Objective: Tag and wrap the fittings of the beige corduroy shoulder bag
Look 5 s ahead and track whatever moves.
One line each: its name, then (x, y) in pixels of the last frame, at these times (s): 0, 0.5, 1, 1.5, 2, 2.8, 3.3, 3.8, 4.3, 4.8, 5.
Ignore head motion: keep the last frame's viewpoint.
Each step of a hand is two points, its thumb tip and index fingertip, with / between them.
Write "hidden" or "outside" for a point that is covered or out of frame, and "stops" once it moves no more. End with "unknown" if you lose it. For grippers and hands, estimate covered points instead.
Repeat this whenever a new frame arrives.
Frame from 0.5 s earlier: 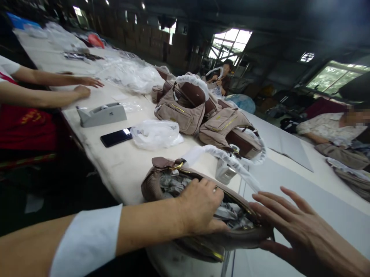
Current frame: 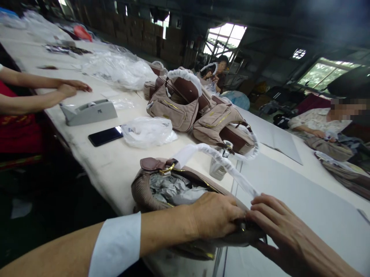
beige corduroy shoulder bag: (192, 209) (189, 213) (191, 212) (197, 215) (199, 214) (196, 215) (197, 216) (196, 218) (193, 215) (193, 220) (192, 221)
left hand: (237, 228)/(236, 224) (258, 238)/(247, 238) (245, 233)/(259, 238) (248, 241)/(257, 249) (256, 238)/(250, 233) (229, 222)/(228, 225) (247, 233)/(248, 240) (234, 227)/(234, 232) (231, 224)/(232, 227) (235, 232)/(238, 239) (236, 237)/(239, 243)
right hand: (252, 227)/(250, 226) (255, 223)/(252, 224) (260, 228)/(249, 227) (266, 240)/(255, 234) (266, 238)/(264, 236) (254, 235)/(258, 238) (252, 231)/(257, 237) (254, 236)/(253, 241) (241, 228)/(241, 230) (246, 229)/(240, 231) (241, 235)/(239, 236)

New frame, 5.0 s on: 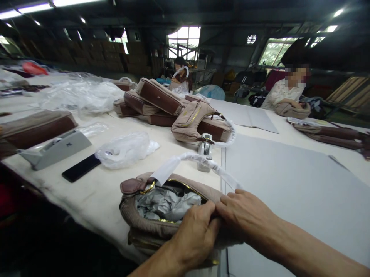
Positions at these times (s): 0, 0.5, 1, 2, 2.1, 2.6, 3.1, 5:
beige corduroy shoulder bag: (178, 220) (178, 218) (186, 212) (178, 214) (176, 212) (176, 214) (173, 227) (186, 207)
left hand: (217, 219)/(220, 223) (211, 208)/(211, 216) (183, 197)/(185, 203) (136, 179)/(138, 181) (133, 177)/(135, 179) (135, 180)/(136, 178) (119, 195)/(119, 200) (144, 175)/(148, 180)
right hand: (225, 216)/(223, 217) (222, 209)/(221, 209) (230, 211)/(229, 214) (216, 207)/(212, 210) (216, 207)/(214, 209) (213, 206)/(211, 209) (225, 218)/(223, 219) (219, 176)/(223, 168)

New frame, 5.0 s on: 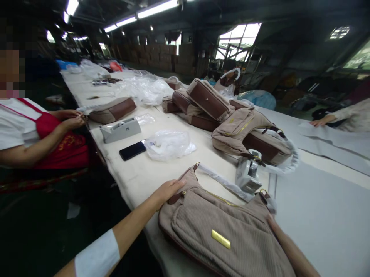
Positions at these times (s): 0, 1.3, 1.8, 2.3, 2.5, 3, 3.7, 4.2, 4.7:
beige corduroy shoulder bag: (223, 235) (220, 204) (224, 218) (230, 237) (230, 237) (232, 238) (236, 238) (238, 241) (241, 240)
small white wrapping sleeve: hidden hidden hidden (198, 187) (224, 204) (216, 210) (229, 204) (241, 201) (253, 224)
left hand: (185, 180)/(184, 184) (218, 176)/(220, 169) (154, 147)/(152, 146) (189, 179)/(188, 178) (223, 202)/(226, 202) (221, 206)/(220, 207) (222, 203)/(227, 191) (238, 202)/(246, 194) (250, 215)/(254, 203)

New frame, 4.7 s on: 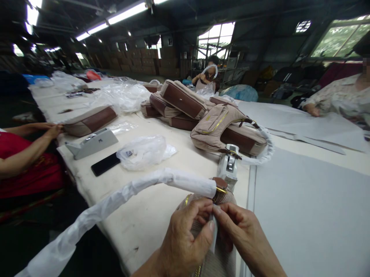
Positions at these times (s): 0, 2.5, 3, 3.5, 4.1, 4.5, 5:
beige corduroy shoulder bag: (205, 246) hidden hidden (204, 225) (200, 269) outside outside
small white wrapping sleeve: (213, 228) hidden hidden (190, 197) (193, 225) (197, 231) (192, 230)

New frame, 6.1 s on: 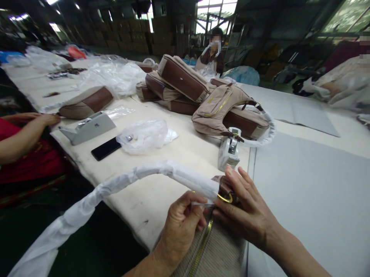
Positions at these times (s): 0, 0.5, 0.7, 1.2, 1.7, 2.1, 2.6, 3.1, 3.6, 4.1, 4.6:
small white wrapping sleeve: (202, 205) (206, 211) (204, 211) (209, 204) (213, 204) (215, 204) (214, 204) (215, 208) (219, 201) (218, 211) (213, 208)
piece of clear tape: hidden hidden hidden hidden (235, 154) (230, 166) (243, 212) (217, 201) (219, 199) hidden hidden
left hand: (206, 205)/(204, 205) (212, 200)/(210, 212) (210, 203)/(206, 211) (212, 204)/(204, 213) (215, 204)/(206, 213) (221, 207)/(210, 213) (211, 207)/(213, 213) (213, 209)/(218, 213) (212, 209)/(221, 212) (221, 211)/(219, 217) (215, 209)/(214, 198)
right hand: (221, 206)/(217, 204) (226, 206)/(219, 204) (222, 203)/(215, 202) (247, 167)/(247, 163) (234, 153)/(238, 157) (229, 166)/(234, 170) (249, 209)/(251, 225) (211, 201)/(225, 218) (214, 207)/(224, 220) (218, 218)/(230, 210) (212, 208)/(218, 215)

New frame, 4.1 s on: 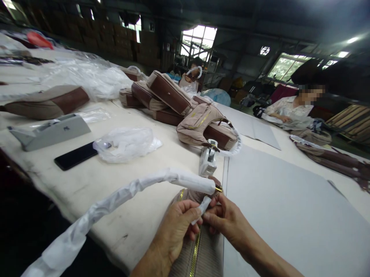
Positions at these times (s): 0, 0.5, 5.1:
left hand: (204, 208)/(201, 214) (199, 206)/(197, 199) (134, 158)/(137, 160)
right hand: (202, 214)/(210, 207) (196, 207)/(201, 214) unknown

